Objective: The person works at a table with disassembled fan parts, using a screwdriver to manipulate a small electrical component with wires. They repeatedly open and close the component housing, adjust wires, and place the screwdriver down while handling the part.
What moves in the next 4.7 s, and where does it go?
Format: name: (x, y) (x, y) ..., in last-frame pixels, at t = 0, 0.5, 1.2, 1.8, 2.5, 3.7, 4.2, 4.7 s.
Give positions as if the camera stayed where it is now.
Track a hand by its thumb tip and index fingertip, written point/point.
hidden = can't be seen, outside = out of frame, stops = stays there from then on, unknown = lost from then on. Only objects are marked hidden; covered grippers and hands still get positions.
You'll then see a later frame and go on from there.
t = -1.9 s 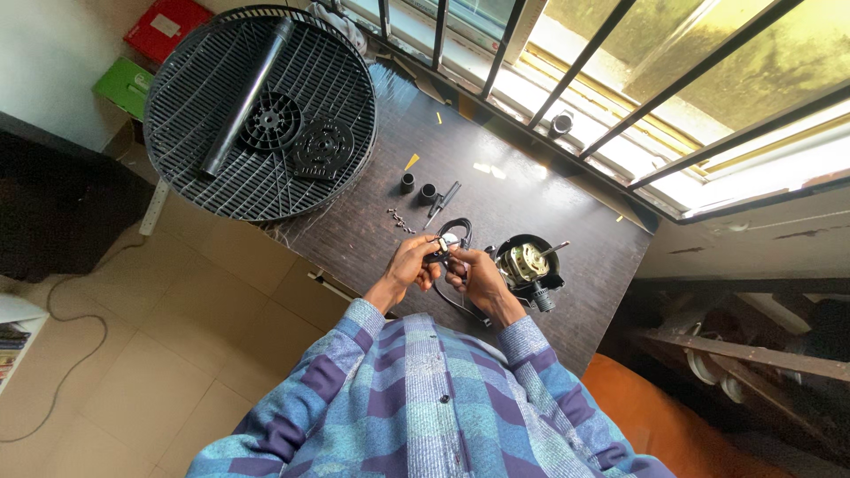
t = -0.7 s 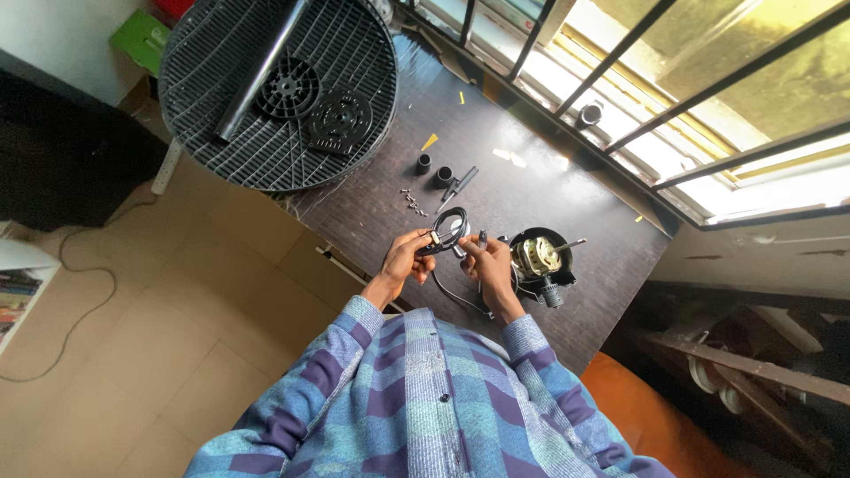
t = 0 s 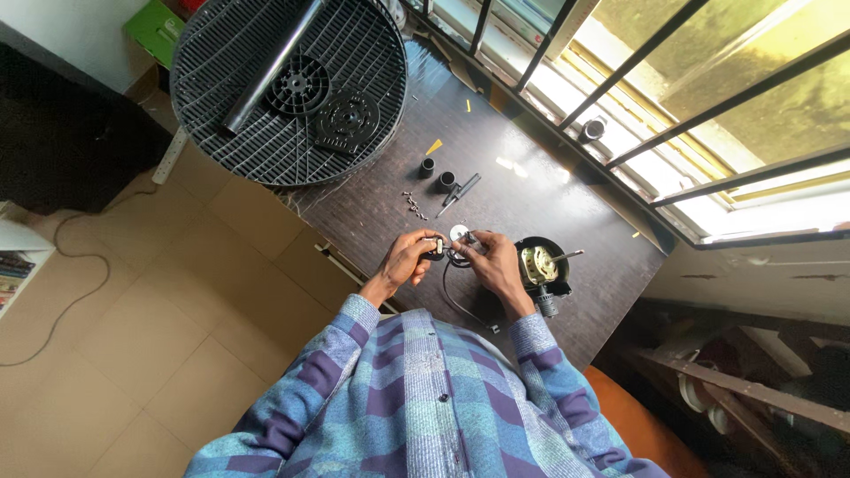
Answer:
black power plug with coiled cord: (434, 248) (442, 247) (444, 245) (442, 240) (411, 237) (379, 209) (385, 212) (410, 214)
blue and clear tester screwdriver: (467, 240) (475, 236) (479, 237) (476, 233) (479, 201) (466, 212) stops
left hand: (434, 240)/(443, 244) (446, 240)/(453, 243) (447, 241)/(456, 241) (445, 233)/(453, 240) (414, 230)/(422, 234) (384, 206)/(390, 209) (389, 209)/(395, 211) (413, 208)/(414, 219)
right hand: (455, 246)/(462, 244) (462, 242)/(475, 238) (466, 241)/(471, 238) (463, 243)/(467, 239) (477, 206)/(477, 199) (401, 84)/(401, 79) (407, 94)/(412, 99) (445, 159)/(444, 152)

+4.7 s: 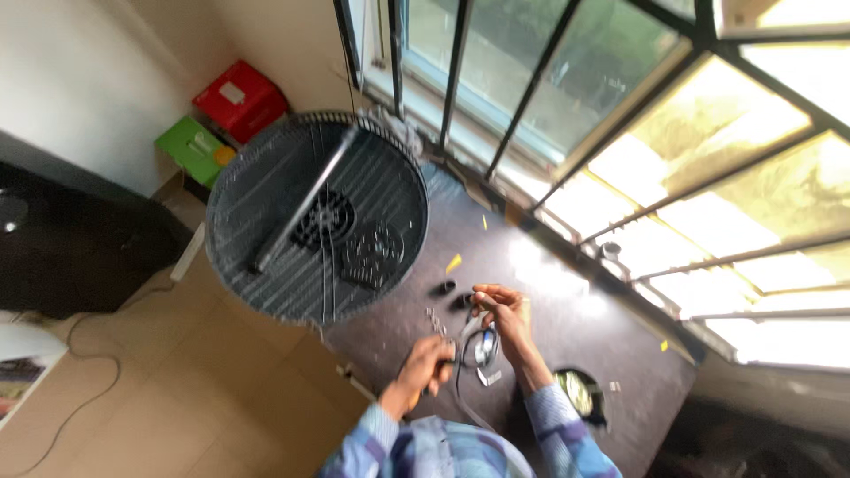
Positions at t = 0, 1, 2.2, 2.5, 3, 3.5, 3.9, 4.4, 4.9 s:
black power plug with coiled cord: (448, 353) (506, 385) (509, 383) (509, 381) (504, 380) (500, 382) (480, 383) (439, 379) (423, 373)
blue and clear tester screwdriver: (487, 340) (487, 340) (487, 340) (487, 340) (487, 340) (487, 340) (487, 340) (487, 340) (496, 317)
left hand: (451, 348)/(451, 358) (511, 379)/(519, 385) (518, 380)/(525, 386) (514, 377)/(521, 380) (508, 373)/(513, 372) (504, 374)/(512, 375) (483, 372)/(490, 373) (440, 372)/(450, 369) (424, 365)/(434, 363)
right hand: (477, 298)/(475, 290) (519, 383)/(507, 391) (520, 385)/(514, 388) (524, 381)/(518, 385) (518, 382)/(511, 389) (513, 380)/(508, 394) (494, 383)/(487, 388) (521, 332)/(522, 321) (488, 323)/(503, 319)

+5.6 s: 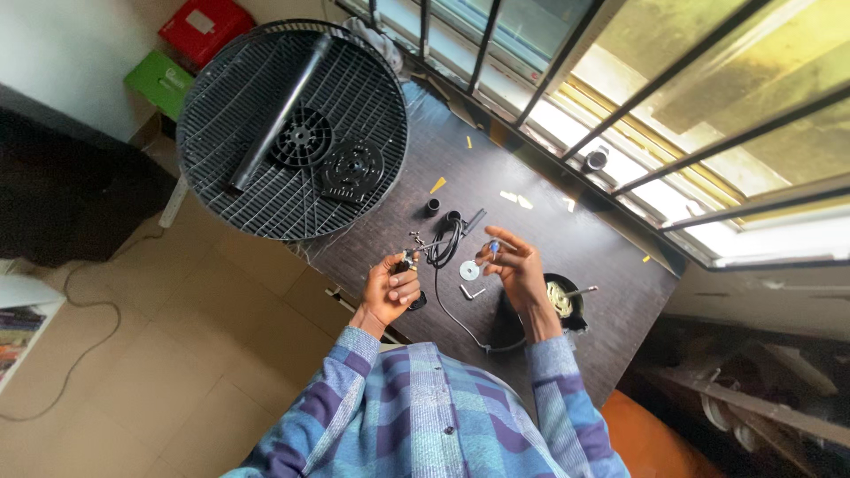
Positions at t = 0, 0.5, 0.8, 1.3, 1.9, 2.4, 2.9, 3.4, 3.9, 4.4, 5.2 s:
black power plug with coiled cord: (404, 263) (435, 264) (441, 265) (443, 266) (447, 267) (448, 267) (449, 266) (448, 267) (447, 271) (446, 271) (435, 272)
blue and clear tester screwdriver: (493, 248) (495, 271) (494, 281) (490, 276) (488, 275) (489, 275) (489, 275) (487, 276) (485, 276) (486, 278) (481, 282)
left hand: (400, 255)/(414, 257) (431, 255)/(449, 257) (435, 255)/(455, 259) (437, 254)/(457, 260) (442, 255)/(459, 261) (441, 255)/(461, 261) (442, 254)/(460, 259) (442, 253)/(460, 260) (444, 256)/(459, 264) (443, 257)/(461, 264) (435, 261)/(438, 271)
right hand: (498, 255)/(488, 231) (487, 283)/(484, 273) (498, 279)/(498, 276) (498, 275)/(495, 273) (500, 271)/(491, 275) (499, 272)/(491, 271) (503, 276)/(497, 263) (502, 270)/(491, 273) (498, 269)/(488, 276) (497, 272)/(490, 280) (496, 277)/(487, 273)

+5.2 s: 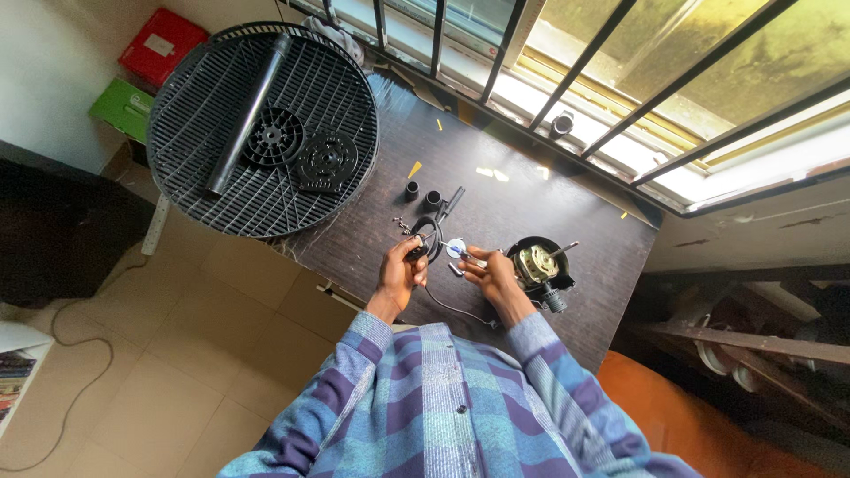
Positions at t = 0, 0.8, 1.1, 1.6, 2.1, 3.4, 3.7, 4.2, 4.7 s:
black power plug with coiled cord: (416, 251) (405, 254) (408, 253) (448, 243) (473, 240) (414, 259) (394, 267) (380, 266) (401, 244)
blue and clear tester screwdriver: (465, 258) (471, 221) (474, 221) (477, 213) stops
left hand: (414, 240)/(418, 249) (410, 249)/(416, 247) (412, 247)/(420, 248) (435, 229)/(454, 234) (458, 253)/(457, 238) (421, 264)/(424, 252) (396, 262)/(401, 262) (383, 262)/(386, 258) (405, 244)/(408, 236)
right hand: (478, 250)/(469, 247) (480, 212)/(491, 208) (483, 219)/(491, 221) (447, 260)/(451, 234) (486, 231)/(475, 229) (425, 250)/(426, 249) (445, 227)/(445, 218) (451, 209)/(446, 201) (455, 218)/(459, 207)

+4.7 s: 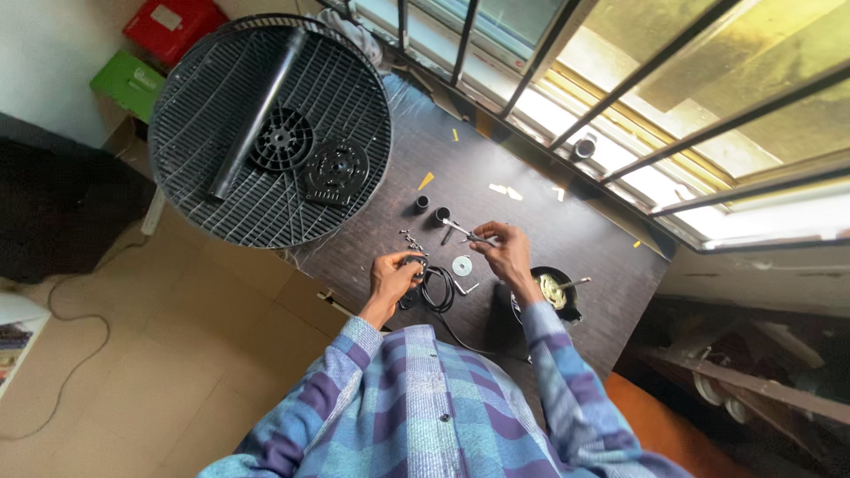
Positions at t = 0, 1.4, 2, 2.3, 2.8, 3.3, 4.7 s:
black power plug with coiled cord: (414, 266) (447, 273) (449, 272) (453, 272) (453, 266) (454, 265) (457, 254)
black-handled screwdriver: (470, 235) (502, 294) (504, 296) (500, 293) (498, 299) (497, 299) (484, 278)
left hand: (418, 265)/(422, 257) (455, 273)/(455, 265) (454, 275)/(456, 267) (462, 283)/(460, 263) (459, 273)/(460, 261) (452, 271)/(458, 258) (454, 259)/(462, 245)
right hand: (472, 244)/(477, 233) (496, 293)/(502, 288) (496, 293)/(503, 288) (495, 287)/(500, 283) (491, 300)/(493, 292) (494, 293)/(495, 286) (486, 292)/(487, 280)

